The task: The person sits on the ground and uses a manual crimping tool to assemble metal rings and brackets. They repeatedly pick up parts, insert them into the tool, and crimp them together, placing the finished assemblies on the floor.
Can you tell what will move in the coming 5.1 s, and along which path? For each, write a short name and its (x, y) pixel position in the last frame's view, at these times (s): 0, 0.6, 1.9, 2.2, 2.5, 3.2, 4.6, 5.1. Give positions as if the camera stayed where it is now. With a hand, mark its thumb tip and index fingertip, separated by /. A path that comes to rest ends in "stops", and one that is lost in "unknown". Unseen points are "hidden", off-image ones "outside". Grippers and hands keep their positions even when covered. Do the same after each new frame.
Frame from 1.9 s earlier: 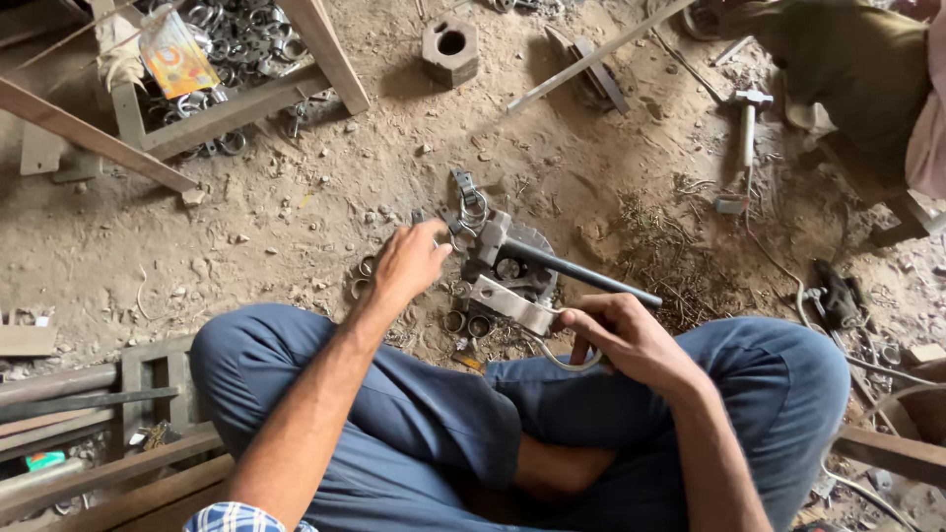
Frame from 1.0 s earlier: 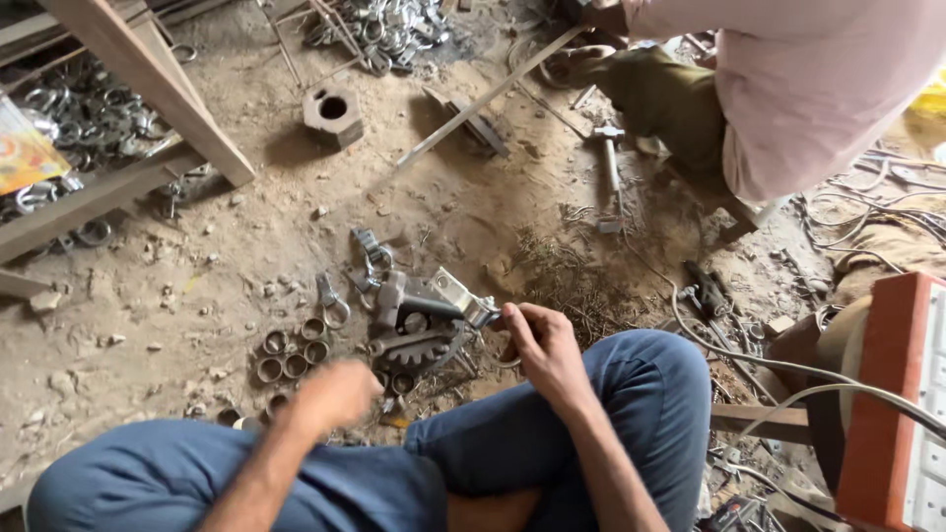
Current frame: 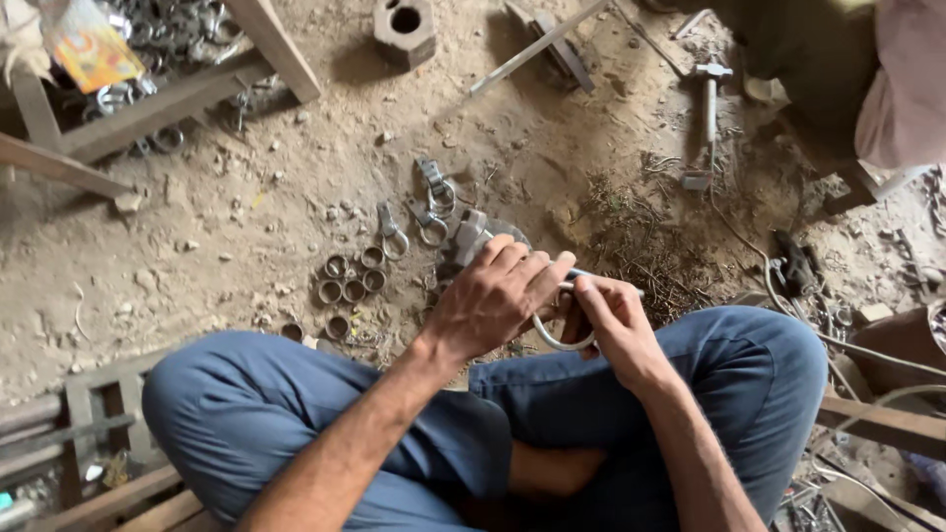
metal bracket with ring and bolt: (559, 303) (441, 242) (435, 216) (432, 226) (430, 240) (433, 254) (427, 266) (430, 258)
small steel wrench: (496, 289) (492, 289) (485, 273) stops
left hand: (549, 289)/(566, 251) (447, 226)/(450, 228) (419, 219)/(430, 204) (400, 209)/(429, 216) (386, 207)/(423, 231) (370, 213)/(429, 242) (369, 225)/(414, 243) (366, 228)/(415, 245)
right hand: (583, 277)/(561, 304) (524, 299)/(518, 273) (512, 297)/(494, 313) (511, 298)/(495, 314) (508, 301)/(496, 318) (511, 297)/(509, 288) (512, 296)/(498, 268) (521, 298)/(512, 274)

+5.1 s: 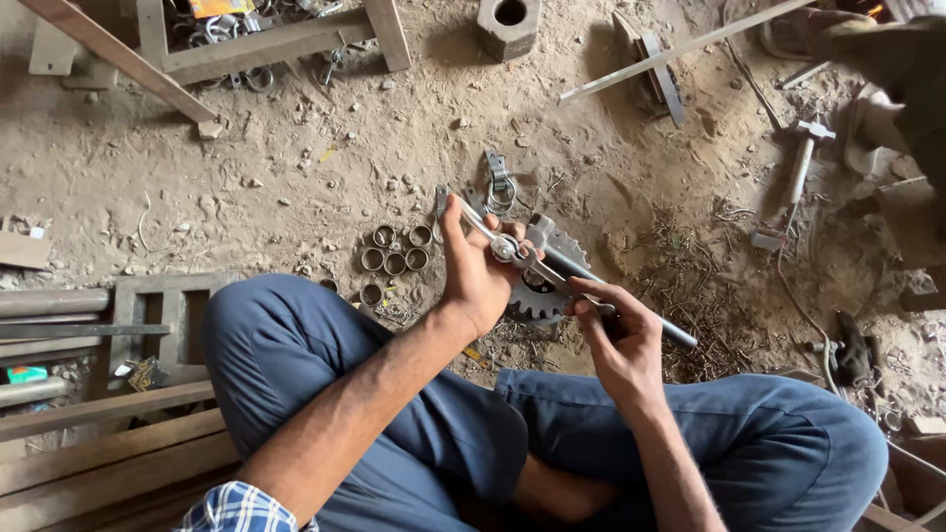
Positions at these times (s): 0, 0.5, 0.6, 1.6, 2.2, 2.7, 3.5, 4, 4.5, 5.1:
metal bracket with ring and bolt: (500, 245) (504, 249) (505, 249) (510, 266) (507, 279) (496, 285) (509, 259) (515, 260) (519, 285) (536, 268)
small steel wrench: (554, 278) (555, 288) (556, 288) (538, 312) (537, 313) (543, 324) (555, 294) (556, 293) (539, 316) (557, 313)
left hand: (447, 200)/(488, 229) (454, 200)/(493, 229) (454, 200)/(491, 229) (491, 198)/(510, 249) (517, 236)/(519, 280) (505, 228)/(504, 267) (453, 218)/(494, 242) (456, 214)/(506, 240) (526, 227)/(518, 291) (523, 233)/(529, 280)
right hand: (579, 307)/(576, 281) (581, 307)/(573, 286) (582, 307)/(573, 285) (543, 333)/(539, 305) (554, 326)/(545, 306) (562, 337)/(553, 318) (575, 309)/(563, 286) (573, 311)/(561, 287) (566, 336)/(545, 313) (573, 325)/(556, 302)

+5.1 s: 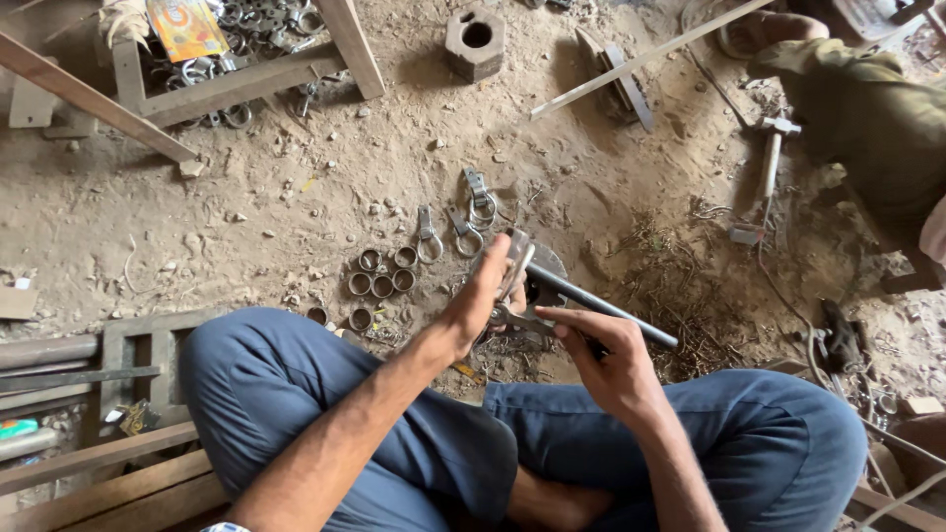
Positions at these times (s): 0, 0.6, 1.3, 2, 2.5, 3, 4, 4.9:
metal bracket with ring and bolt: (516, 278) (495, 269) (522, 327) (496, 270) (519, 304) (474, 249) (507, 269) (537, 285)
small steel wrench: (538, 321) (538, 304) (518, 360) (538, 306) (517, 344) (520, 316) hidden hidden
left hand: (499, 245)/(511, 290) (435, 225)/(487, 251) (551, 325)/(522, 326) (436, 231)/(486, 257) (540, 287)/(507, 325) (448, 208)/(474, 224) (502, 259)/(502, 244) (542, 297)/(543, 251)
right hand: (555, 332)/(537, 311) (552, 318)/(545, 295) (545, 367)/(528, 352) (557, 321)/(538, 293) (550, 355)/(526, 332) (548, 330)/(524, 307) (543, 319)/(539, 288) (558, 299)/(550, 297)

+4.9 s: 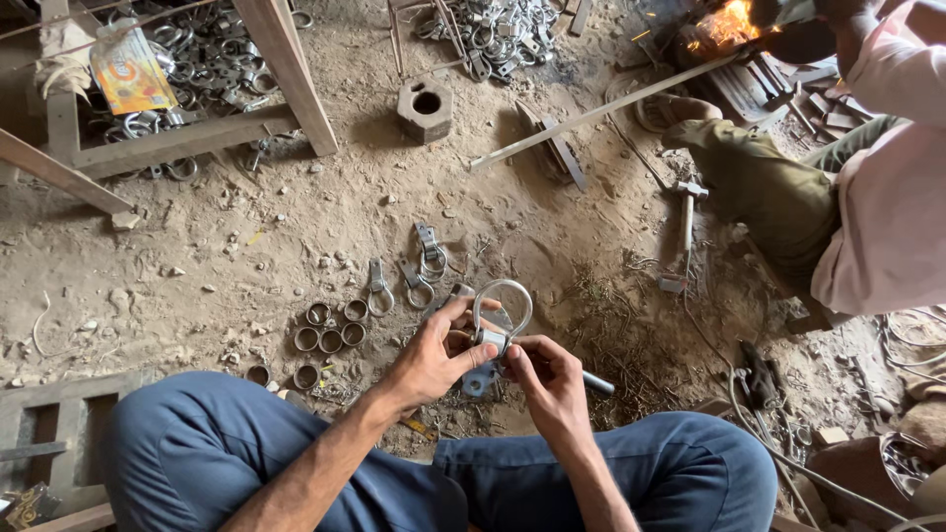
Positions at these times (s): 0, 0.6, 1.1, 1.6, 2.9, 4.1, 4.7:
metal bracket with ring and bolt: (492, 338) (462, 357) (473, 352) (486, 361) (476, 365) (431, 319) (448, 324)
left hand: (497, 351)/(498, 306) (462, 304)/(471, 353) (483, 326)/(485, 342) (507, 335)/(493, 327) (505, 335)/(456, 356) (404, 272)/(419, 285) (411, 272)/(429, 293)
right hand: (512, 352)/(505, 349) (482, 376)/(488, 362) (490, 364)/(490, 359) (485, 387)/(490, 390) (487, 390)/(490, 372) (521, 376)/(517, 358) (500, 375)/(482, 352)

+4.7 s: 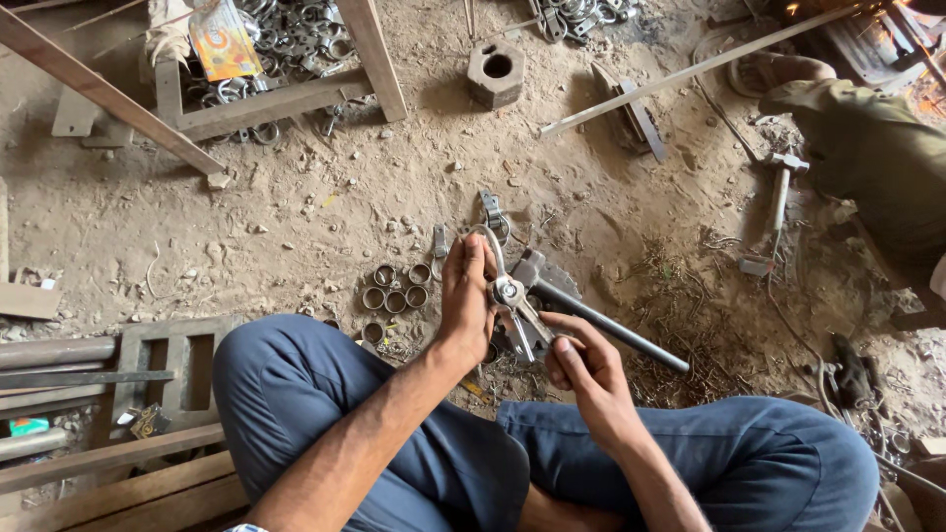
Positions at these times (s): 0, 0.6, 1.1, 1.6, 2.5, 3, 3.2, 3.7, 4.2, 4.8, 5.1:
metal bracket with ring and bolt: (506, 291) (504, 296) (489, 371) (490, 291) (498, 294) (520, 319) (531, 325) stops
small steel wrench: (537, 324) (531, 335) (533, 383) (565, 309) (533, 325) (548, 332) hidden hidden hidden hidden hidden
left hand: (471, 238)/(488, 259) (464, 244)/(486, 262) (536, 328)/(520, 341) (457, 239)/(478, 258) (466, 247)/(484, 262) (528, 274)/(526, 285) (556, 296)/(531, 292) (533, 273)/(530, 290) stops
right hand: (557, 343)/(539, 320) (549, 349)/(529, 325) (561, 380)/(542, 366) (598, 334)/(588, 319) (554, 343)/(550, 327) (562, 326)/(559, 317) (552, 329)/(555, 325) (545, 336)/(549, 332) stops

